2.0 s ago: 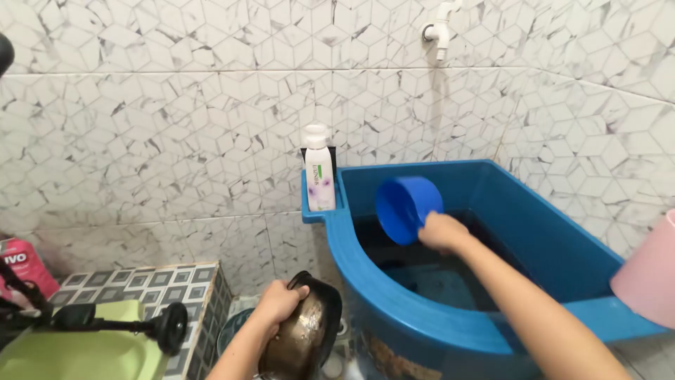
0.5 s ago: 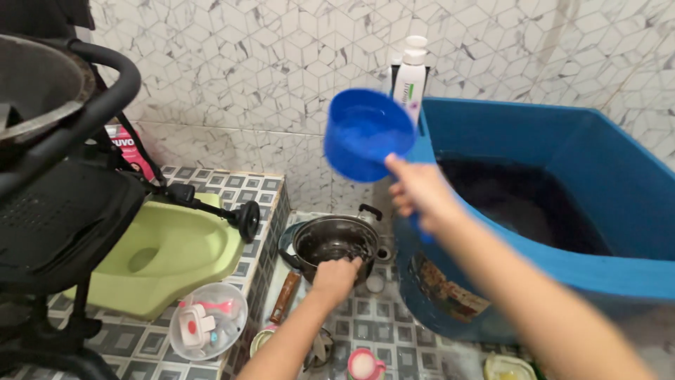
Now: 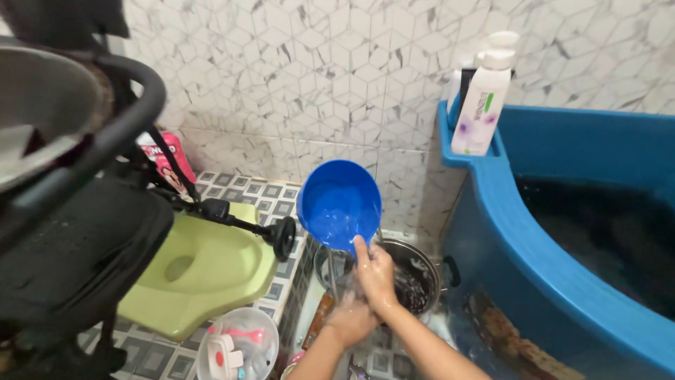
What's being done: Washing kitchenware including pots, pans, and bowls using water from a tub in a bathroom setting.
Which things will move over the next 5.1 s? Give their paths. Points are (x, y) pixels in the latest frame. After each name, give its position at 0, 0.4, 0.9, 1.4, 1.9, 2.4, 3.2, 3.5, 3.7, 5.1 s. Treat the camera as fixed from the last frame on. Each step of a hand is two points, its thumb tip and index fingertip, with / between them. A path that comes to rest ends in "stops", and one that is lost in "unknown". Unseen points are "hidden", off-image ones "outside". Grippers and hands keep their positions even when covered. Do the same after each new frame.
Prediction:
blue plastic water dipper: (340, 206) (354, 225) (372, 230) (344, 234) (359, 232) (340, 240) (371, 239) (374, 255) (378, 222) (381, 182)
steel pot with black handles: (402, 279) (363, 288) (377, 310) (399, 334) (390, 351) (403, 318) (404, 304) (395, 319) (385, 317) (364, 282)
left hand: (376, 319)/(380, 310) (364, 322)/(371, 320) (384, 339)/(383, 333) (387, 339)/(390, 335) (394, 327)/(393, 319) (402, 325)/(401, 319) (388, 327)/(388, 318) (395, 313)/(398, 299) (385, 294)/(380, 296) (317, 270)/(330, 279)
right hand: (359, 238)/(358, 260) (374, 256)/(379, 276) (390, 259)/(388, 274) (366, 261)/(364, 273) (374, 258)/(372, 270) (364, 263)/(362, 269) (381, 266)/(379, 262) (385, 258)/(380, 253) (390, 241)/(389, 236) (396, 233)/(409, 211)

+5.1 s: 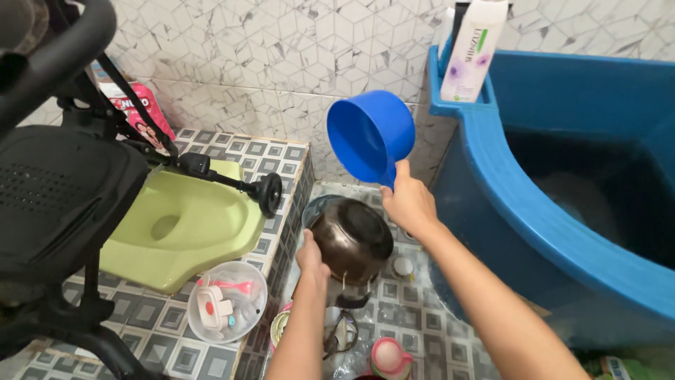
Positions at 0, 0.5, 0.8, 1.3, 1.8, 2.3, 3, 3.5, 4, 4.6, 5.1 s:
blue plastic water dipper: (370, 136) (355, 140) (354, 143) (362, 154) (511, 124) (571, 132) (388, 183) stops
steel pot with black handles: (351, 241) (358, 241) (355, 250) (351, 246) (395, 224) (384, 216) (253, 245) (194, 247) (213, 239) (329, 229) (316, 229)
clear plastic bowl with pink and white items: (227, 302) (227, 302) (227, 302) (227, 302) (227, 302) (227, 302) (227, 302) (203, 299) (281, 276) (390, 306) (388, 304)
left hand: (305, 229)/(318, 238) (310, 226)/(325, 232) (313, 230)/(327, 238) (317, 223)/(326, 229) (411, 220)/(382, 211) (429, 255)/(412, 244) (300, 278)/(284, 271) (243, 281)/(225, 279) (262, 276)/(248, 273) (353, 266)/(350, 262) (331, 268)/(337, 261)
right hand: (384, 188)/(398, 167) (376, 191)/(393, 168) (376, 193)/(393, 171) (378, 193)/(394, 186) (491, 138)/(517, 155) (525, 142)/(556, 170) (324, 311)/(338, 305) (259, 296)/(266, 308) (297, 272)/(302, 277) (411, 325)/(404, 327) (386, 258)/(392, 250)

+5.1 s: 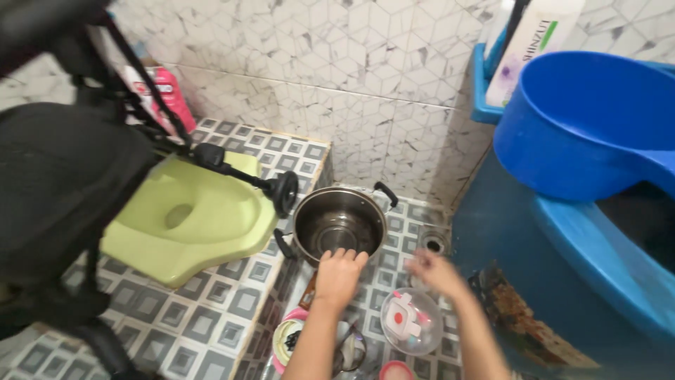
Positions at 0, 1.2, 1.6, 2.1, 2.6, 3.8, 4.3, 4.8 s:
blue plastic water dipper: (589, 125) (546, 101) (620, 169) (551, 203) (615, 96) (292, 246) (295, 239) (347, 156)
steel pot with black handles: (340, 228) (375, 156) (377, 155) (364, 168) (319, 217) (191, 269) (202, 275) (266, 256)
left hand: (352, 271)/(359, 264) (422, 210)/(419, 199) (422, 210)/(415, 197) (404, 220)/(400, 209) (356, 266)/(347, 256) (202, 247)/(174, 250) (205, 253)/(179, 258) (302, 268)/(288, 256)
right hand: (409, 264)/(415, 256) (621, 118)/(631, 159) (630, 197)/(632, 198) (593, 210)/(597, 219) outside (301, 269)/(318, 273) (301, 265)/(319, 267) (352, 199)/(361, 216)

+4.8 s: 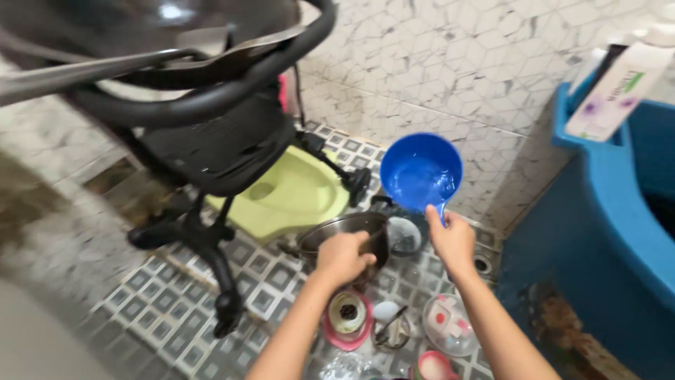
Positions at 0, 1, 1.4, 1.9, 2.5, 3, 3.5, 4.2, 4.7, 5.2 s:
blue plastic water dipper: (421, 172) (459, 186) (459, 190) (435, 208) (465, 169) (496, 184) (464, 176) (375, 211) (370, 213) (433, 183)
steel pot with black handles: (345, 243) (449, 277) (441, 287) (432, 297) (407, 260) (406, 257) (386, 240) (304, 259) (299, 258) (282, 258)
left hand: (374, 259)/(363, 246) (453, 296)/(456, 295) (449, 293)/(440, 280) (448, 264)/(445, 266) (375, 224)/(376, 243) (365, 227)/(369, 246) (389, 254)/(376, 242) (311, 303)/(317, 297) (300, 302)/(306, 294) (370, 270)/(375, 248)
right hand: (429, 208)/(433, 225) (463, 219)/(454, 226) (452, 222)/(446, 217) (448, 225)/(445, 222) (486, 192)/(491, 187) (504, 211)/(504, 216) (437, 193)/(435, 212) (345, 246)/(358, 255) (344, 244)/(360, 252) (453, 232)/(456, 217)

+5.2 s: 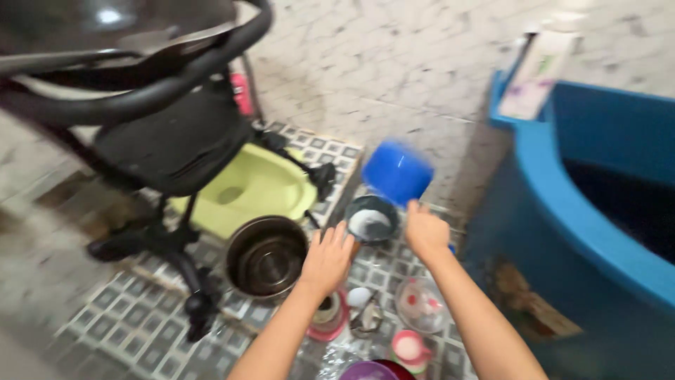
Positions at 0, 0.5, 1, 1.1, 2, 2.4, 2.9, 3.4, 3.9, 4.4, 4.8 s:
blue plastic water dipper: (398, 172) (502, 83) (651, 181) (642, 196) outside outside outside (653, 167) (601, 214) (560, 222) (597, 178)
left hand: (345, 257)/(348, 236) (487, 211)/(480, 185) (598, 204)/(592, 181) (604, 199)/(593, 174) outside outside outside outside (511, 106)/(519, 74) (477, 174)/(494, 140) (461, 173)/(485, 138)
right hand: (419, 215)/(421, 201) (513, 157)/(527, 127) outside outside outside outside outside (674, 170)/outside (618, 259)/(627, 256) (573, 246)/(574, 271) (611, 195)/(608, 203)

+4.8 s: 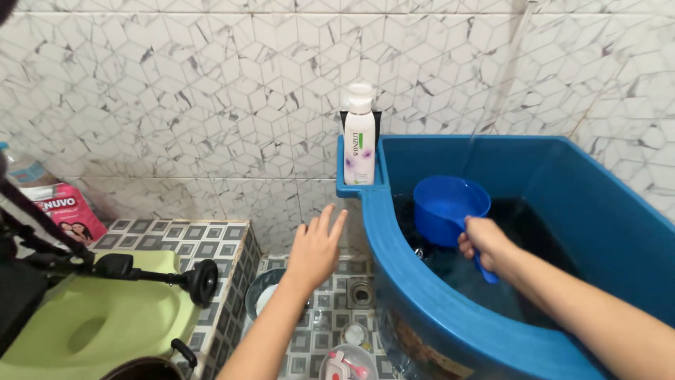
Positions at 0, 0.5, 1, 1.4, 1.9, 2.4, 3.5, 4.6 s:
blue plastic water dipper: (450, 210) (460, 157) (302, 270) (290, 349) (324, 335) (333, 291) (288, 225) (301, 246)
blue-grey saucepan with wooden handle: (270, 296) (270, 296) (270, 296) (286, 290) (290, 296) (289, 292) (309, 306) (317, 301)
left hand: (331, 248)/(342, 210) (289, 274)/(283, 255) (267, 329)/(259, 320) (267, 342)/(261, 327) (281, 346)/(282, 320) (288, 327)/(284, 307) (300, 343)/(297, 328) (300, 352)/(305, 323)
right hand: (465, 222)/(465, 230) (504, 154)/(515, 169) (345, 296)/(347, 306) (322, 359)/(325, 369) (344, 352)/(353, 353) (351, 312)/(358, 321) (299, 252)/(300, 263) (300, 272)/(300, 271)

